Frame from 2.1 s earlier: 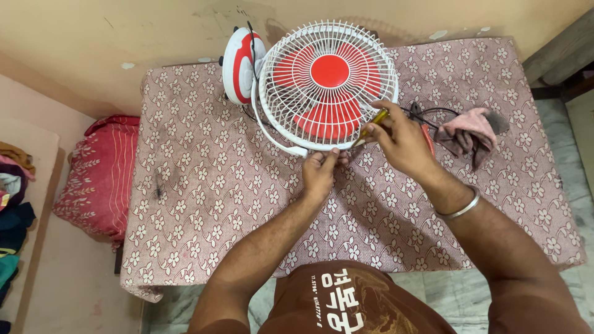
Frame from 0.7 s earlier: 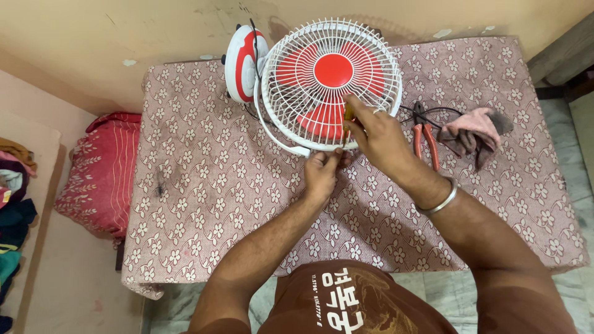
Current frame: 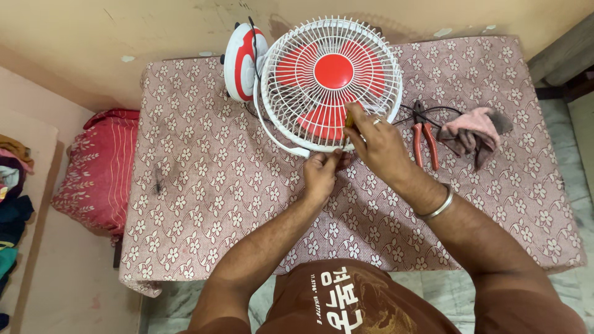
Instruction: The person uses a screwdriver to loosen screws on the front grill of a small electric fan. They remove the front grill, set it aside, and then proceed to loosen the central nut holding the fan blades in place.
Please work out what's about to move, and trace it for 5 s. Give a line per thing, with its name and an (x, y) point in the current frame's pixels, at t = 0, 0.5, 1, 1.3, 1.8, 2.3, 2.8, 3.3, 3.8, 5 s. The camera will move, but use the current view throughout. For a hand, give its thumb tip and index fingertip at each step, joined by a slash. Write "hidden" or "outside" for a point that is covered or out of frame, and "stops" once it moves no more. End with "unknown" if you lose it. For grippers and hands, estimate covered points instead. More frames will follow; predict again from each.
yellow-handled screwdriver: (348, 123) (353, 148) (360, 158) (373, 144) (390, 143) (382, 143) (373, 133) (370, 130) (357, 136) (388, 125)
right hand: (346, 130)/(349, 103) (351, 146)/(358, 132) (357, 159)/(369, 155) (371, 146)/(382, 137) (397, 145)/(411, 129) (385, 145)/(396, 125) (371, 135)/(380, 110) (367, 135)/(375, 105) (357, 141)/(361, 118) (381, 132)/(400, 103)

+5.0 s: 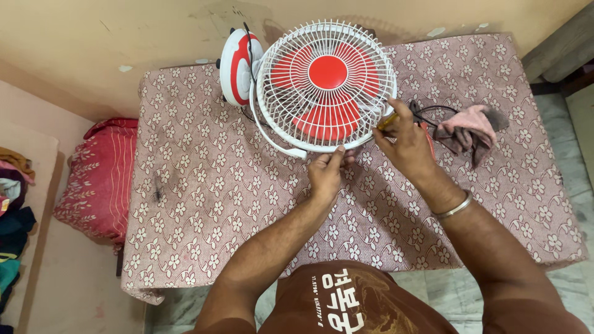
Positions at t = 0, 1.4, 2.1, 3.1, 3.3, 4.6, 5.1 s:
white and red electric fan: (323, 83) (324, 84) (323, 84) (318, 92) stops
yellow-handled screwdriver: (382, 124) (408, 94) (400, 114) (385, 131) (381, 134) (390, 144) (384, 152)
left hand: (341, 150)/(347, 154) (340, 152)/(347, 155) (314, 151)/(320, 156) (329, 162)/(337, 165) (326, 163)/(335, 166) (358, 156)/(364, 154) (357, 156)/(364, 153)
right hand: (376, 131)/(393, 102) (400, 101)/(416, 71) (390, 120)/(409, 91) (376, 137)/(398, 106) (371, 141)/(392, 112) (377, 145)/(398, 132) (372, 151)/(393, 142)

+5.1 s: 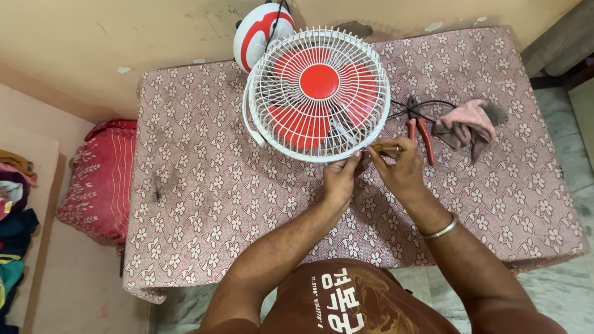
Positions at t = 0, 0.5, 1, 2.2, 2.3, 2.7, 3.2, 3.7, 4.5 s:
white and red electric fan: (316, 90) (317, 90) (317, 90) (312, 92) (313, 91) (315, 90) (313, 91) (307, 93) (299, 96)
yellow-handled screwdriver: (382, 149) (388, 156) (395, 154) (397, 138) (396, 136) (386, 131) (400, 150) (390, 154) (371, 153)
left hand: (356, 154)/(363, 150) (358, 156)/(364, 154) (358, 156)/(364, 155) (352, 156)/(358, 156) (352, 156)/(359, 156) (351, 157)/(358, 155) (352, 157)/(357, 156) (342, 161)/(347, 160) (319, 162)/(329, 166)
right hand: (371, 148)/(392, 139) (376, 152)/(399, 154) (383, 152)/(407, 149) (382, 139)/(410, 130) (380, 138)/(406, 126) (376, 137)/(394, 120) (388, 150)/(413, 146) (378, 152)/(400, 148) (359, 153)/(382, 145)

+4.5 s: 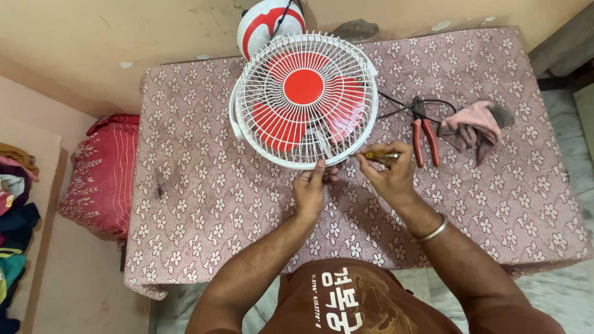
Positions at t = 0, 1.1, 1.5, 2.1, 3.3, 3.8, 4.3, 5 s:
white and red electric fan: (303, 96) (306, 95) (303, 96) (301, 96) (302, 94) (300, 94) (300, 94) (288, 96)
yellow-handled screwdriver: (375, 155) (374, 157) (378, 162) (392, 140) (386, 158) (385, 156) (391, 149) (388, 145)
left hand: (322, 163)/(332, 167) (331, 166)/(331, 161) (340, 166)/(329, 163) (339, 165)/(332, 156) (338, 166)/(331, 157) (337, 165)/(329, 158) (335, 165)/(329, 156) (307, 166)/(302, 163)
right hand: (362, 154)/(386, 146) (362, 156)/(383, 149) (365, 159)/(387, 155) (380, 138)/(403, 131) (383, 160)/(386, 154) (381, 159)/(387, 157) (388, 153)/(392, 149) (383, 150)/(387, 142)

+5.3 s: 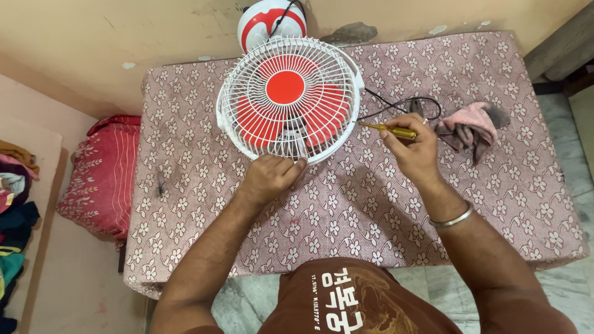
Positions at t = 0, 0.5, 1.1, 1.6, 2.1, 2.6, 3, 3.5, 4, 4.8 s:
white and red electric fan: (287, 96) (286, 96) (285, 97) (285, 94) (286, 95) (285, 96) (286, 95) (284, 96) (286, 94) (306, 86)
yellow-handled screwdriver: (388, 129) (376, 121) (365, 113) (380, 136) (396, 133) (389, 102) (372, 85) (388, 96) (380, 111) (366, 168)
left hand: (305, 164)/(302, 162) (305, 164)/(301, 162) (305, 164)/(301, 163) (306, 165)/(301, 161) (305, 166)/(301, 162) (303, 165)/(301, 161) (305, 165)/(300, 162) (304, 165)/(298, 164) (307, 164)/(299, 161) (339, 156)/(331, 150)
right hand: (382, 133)/(386, 126) (367, 124)/(374, 119) (357, 120)/(364, 117) (376, 140)/(377, 135) (389, 133)/(391, 128) (383, 104)/(387, 101) (366, 95)/(369, 87) (389, 98)/(388, 95) (385, 113)/(385, 108) (363, 169)/(366, 166)

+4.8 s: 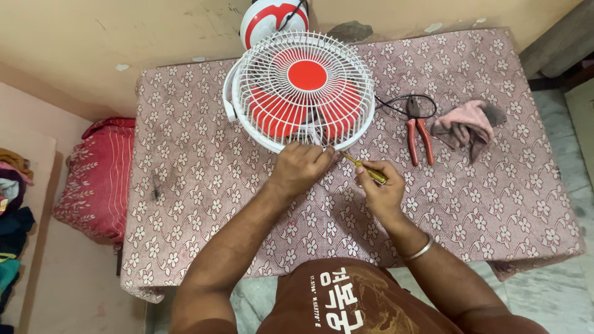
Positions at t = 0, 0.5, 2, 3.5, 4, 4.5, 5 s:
white and red electric fan: (303, 87) (301, 90) (321, 83) (319, 93) stops
yellow-handled screwdriver: (364, 168) (393, 163) (417, 105) (426, 118) (414, 102) (423, 124) (407, 149)
left hand: (337, 156)/(329, 151) (326, 161)/(327, 153) (252, 108)/(259, 105) (317, 153)/(281, 98) (318, 153)/(289, 99) stops
right hand: (361, 168)/(363, 166) (390, 163)/(390, 155) (401, 99)/(413, 95) (421, 120)/(420, 114) (405, 103)/(410, 105) (424, 117)/(419, 121) (408, 145)/(402, 145)

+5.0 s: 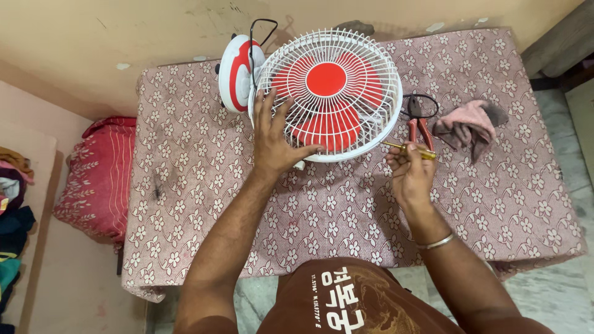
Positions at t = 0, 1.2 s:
yellow-handled screwdriver: (409, 149) (371, 184)
left hand: (322, 150)/(290, 96) (334, 140)/(299, 91)
right hand: (411, 145)/(404, 145) (366, 179)/(361, 185)

